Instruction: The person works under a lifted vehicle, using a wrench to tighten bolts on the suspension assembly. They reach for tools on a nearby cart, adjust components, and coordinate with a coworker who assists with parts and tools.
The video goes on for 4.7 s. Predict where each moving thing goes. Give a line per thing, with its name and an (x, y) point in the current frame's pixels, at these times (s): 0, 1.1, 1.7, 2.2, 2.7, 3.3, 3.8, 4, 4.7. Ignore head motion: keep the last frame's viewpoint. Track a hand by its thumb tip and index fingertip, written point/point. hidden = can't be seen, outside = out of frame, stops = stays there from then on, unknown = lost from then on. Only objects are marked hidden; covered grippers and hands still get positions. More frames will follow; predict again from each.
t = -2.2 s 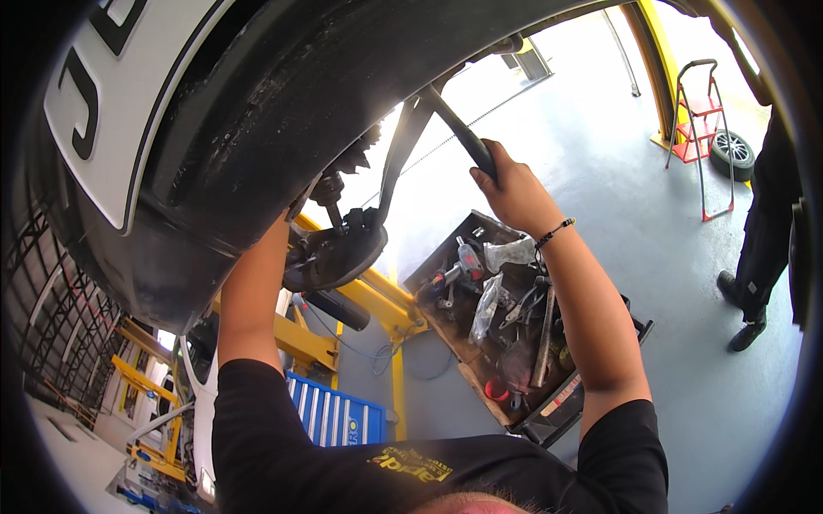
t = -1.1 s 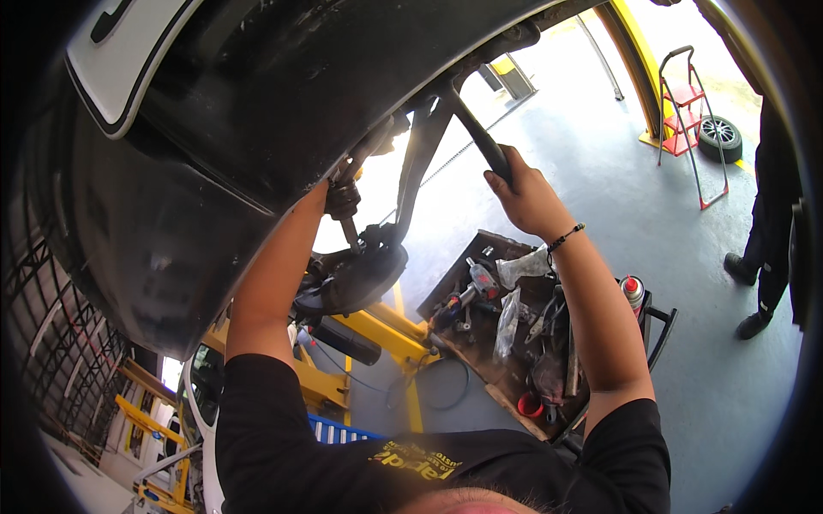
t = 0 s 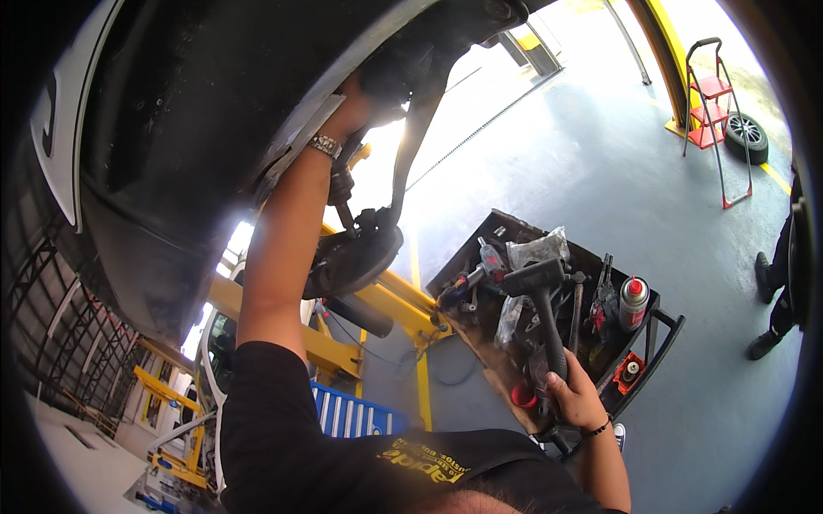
black rubber mallet: (547, 319) (538, 380) (411, 253) (344, 244) (359, 282) (389, 275) (362, 242) (358, 239) (412, 245)
dark patterned rag: (383, 85) (375, 104) (380, 103) (376, 117) (371, 123) (375, 126) (371, 121) (370, 118) (379, 98)
left hand: (370, 95)/(362, 70) (385, 125)/(364, 83) (365, 128)/(361, 113) (360, 123)/(349, 99) (356, 122)/(341, 96) (370, 121)/(350, 86) (365, 120)/(349, 85) (361, 121)/(351, 89) (386, 121)/(375, 86)
right hand: (547, 375)/(552, 348) (551, 425)/(551, 407) (442, 311)/(443, 291) (338, 267)/(342, 283) (357, 307)/(356, 322) (392, 304)/(384, 312) (359, 258)/(354, 272) (360, 269)/(365, 284) (425, 306)/(428, 287)

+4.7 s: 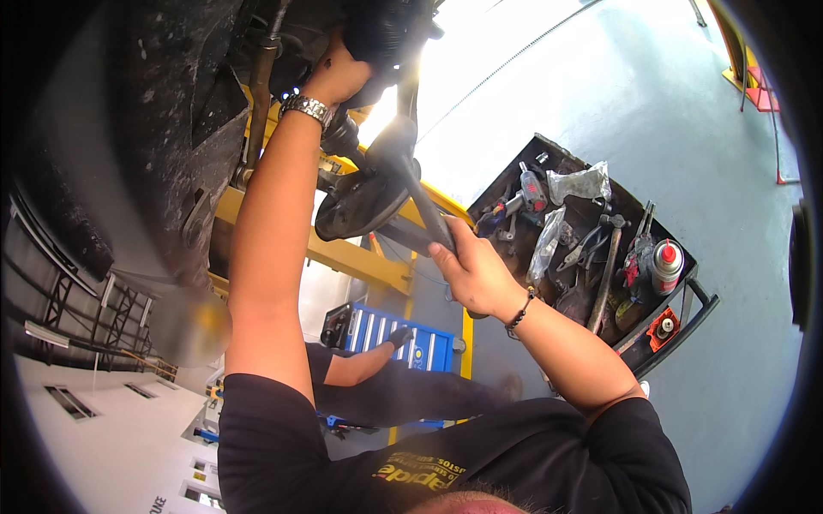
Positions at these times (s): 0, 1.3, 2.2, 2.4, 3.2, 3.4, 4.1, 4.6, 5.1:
black rubber mallet: (417, 190) (578, 352) (587, 337) (601, 332) (619, 336) stops
dark patterned rag: (378, 36) (552, 306) (522, 479) (520, 475) (573, 366) (582, 366) (587, 364) (582, 362) (564, 351)
left hand: (388, 59)/(373, 23) (551, 311)/(549, 289) (514, 480)/(512, 471) (511, 481)/(509, 471) (581, 377)/(568, 377) (585, 372)/(577, 366) (583, 369)/(562, 365) (577, 365)/(568, 361) (570, 357)/(552, 355)
right hand: (435, 249)/(443, 227) (600, 369)/(603, 347) (607, 364)/(617, 342) (619, 350)/(628, 333) (662, 308)/(655, 297) (649, 322)/(642, 316) (656, 312)/(645, 306) (677, 310)/(669, 301) (683, 305)/(677, 296)

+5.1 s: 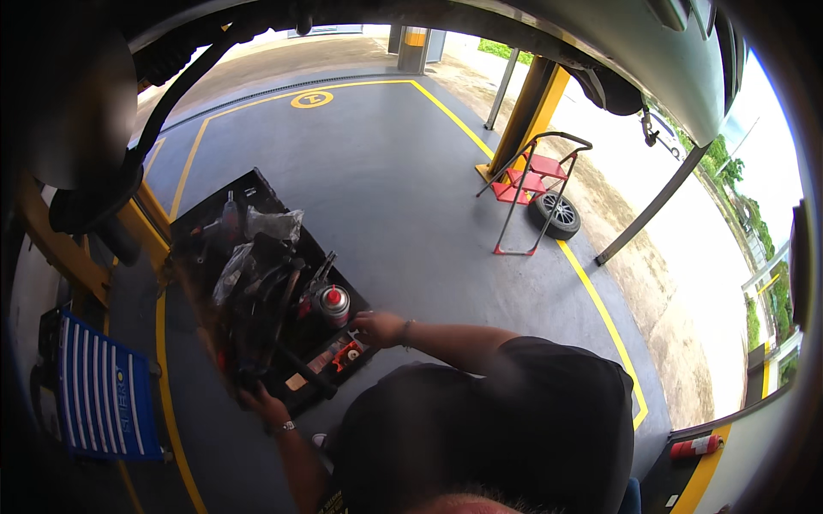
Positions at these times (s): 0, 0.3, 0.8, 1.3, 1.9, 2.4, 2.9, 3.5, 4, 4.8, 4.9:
dark patterned rag: (249, 375) (238, 353) (235, 354) (237, 357) (233, 355) (232, 355) (236, 356) (243, 359) stops
left hand: (256, 381)/(239, 379) (243, 360)/(231, 357) stops
right hand: (359, 339)/(354, 331) (362, 342)/(358, 333) (363, 331)/(361, 324) (345, 337)/(342, 331) (345, 340)/(339, 333) (340, 349)/(336, 341) stops

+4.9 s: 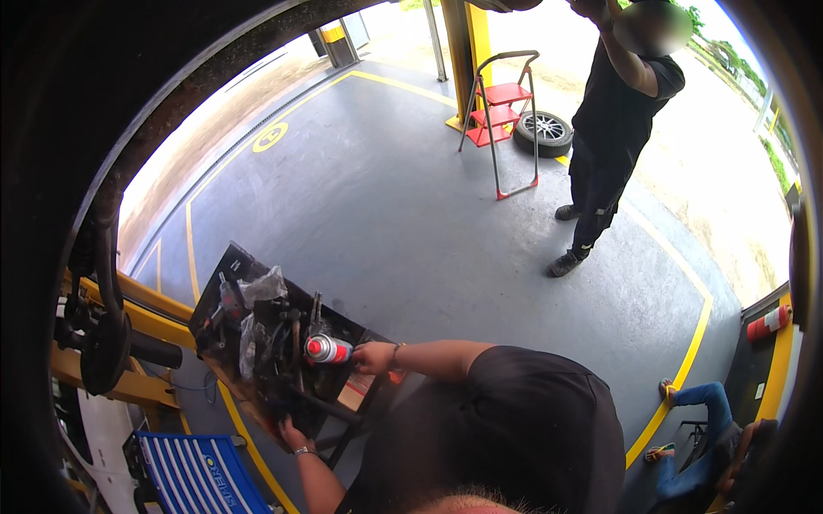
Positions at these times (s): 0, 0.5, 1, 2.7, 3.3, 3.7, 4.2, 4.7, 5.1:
dark patterned rag: (289, 410) (290, 410) (289, 409) (294, 403) (290, 401) (294, 396) (298, 395) (293, 400) (293, 401)
left hand: (285, 414)/(282, 412) (285, 414)/(281, 413) (284, 414)/(282, 412) (295, 411)/(298, 406) (292, 410)/(294, 407) (297, 407)/(298, 406) stops
right hand: (361, 370)/(354, 363) (361, 371)/(356, 365) (362, 371)/(358, 365) (378, 358)/(378, 357) (372, 360)/(372, 360) (373, 358)/(373, 358) stops

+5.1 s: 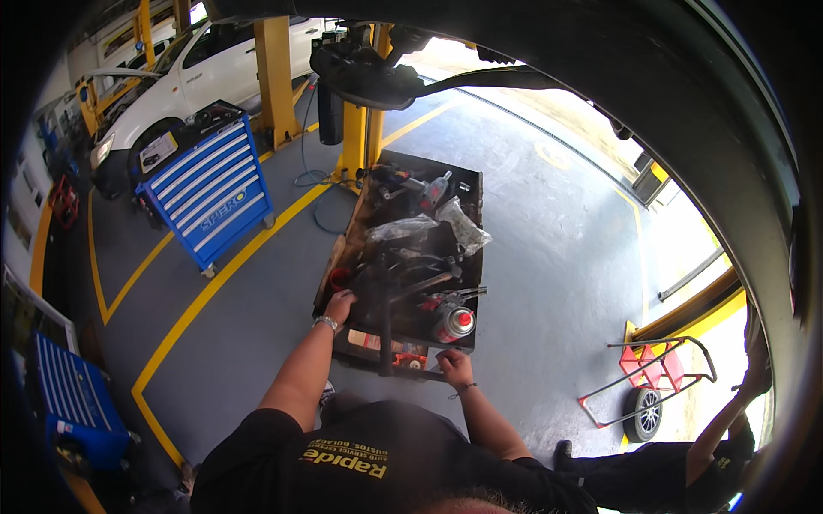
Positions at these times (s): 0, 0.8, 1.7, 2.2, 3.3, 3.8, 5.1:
dark patterned rag: (361, 287) (360, 287) (366, 261) (429, 99) (454, 38) (457, 31) hidden
left hand: (353, 296)/(356, 290) (347, 294)/(353, 289) (354, 261)/(368, 257) (422, 98)/(416, 90) (477, 7)/(460, 8) (490, 10)/(481, 12) outside
right hand: (442, 357)/(439, 356) (443, 356)/(440, 356) (439, 354)/(433, 351) (442, 351)/(439, 352) (449, 352)/(446, 353) (462, 372)/(460, 371) (450, 363)/(453, 366)

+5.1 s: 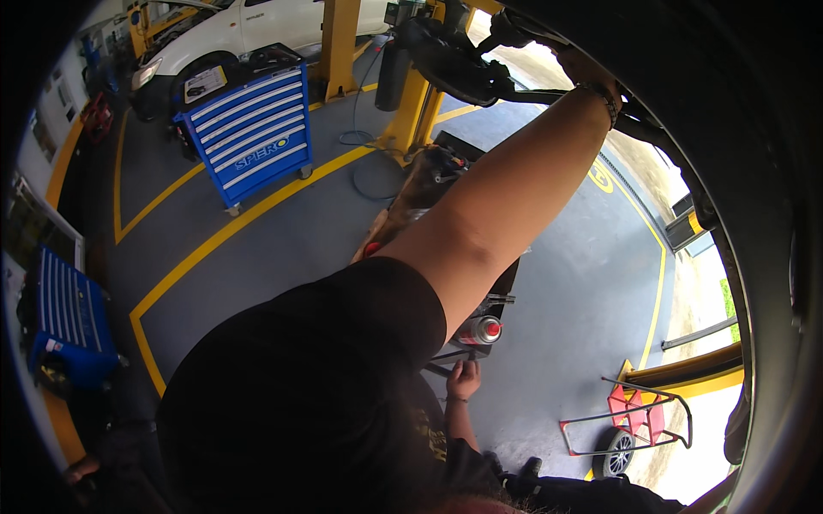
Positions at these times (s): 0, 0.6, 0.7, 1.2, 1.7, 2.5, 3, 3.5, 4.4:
dark patterned rag: hidden hidden hidden (543, 84) (466, 231) (413, 321) (445, 311) (438, 265) (445, 145)
left hand: (601, 21)/(608, 22) (589, 14)/(598, 14) (588, 16)/(596, 16) (512, 59)/(537, 55) (452, 200)/(471, 206) (402, 334)/(410, 319) (391, 266)/(408, 279) (301, 230)/(336, 234) (291, 315)/(301, 315)
right hand: (459, 361)/(461, 365) (460, 362)/(462, 364) (460, 362)/(462, 364) (466, 362)/(467, 364) (462, 277)/(468, 258) (417, 319)/(409, 316) (434, 313)/(441, 308) (453, 253)/(457, 255) (458, 148)/(458, 144)

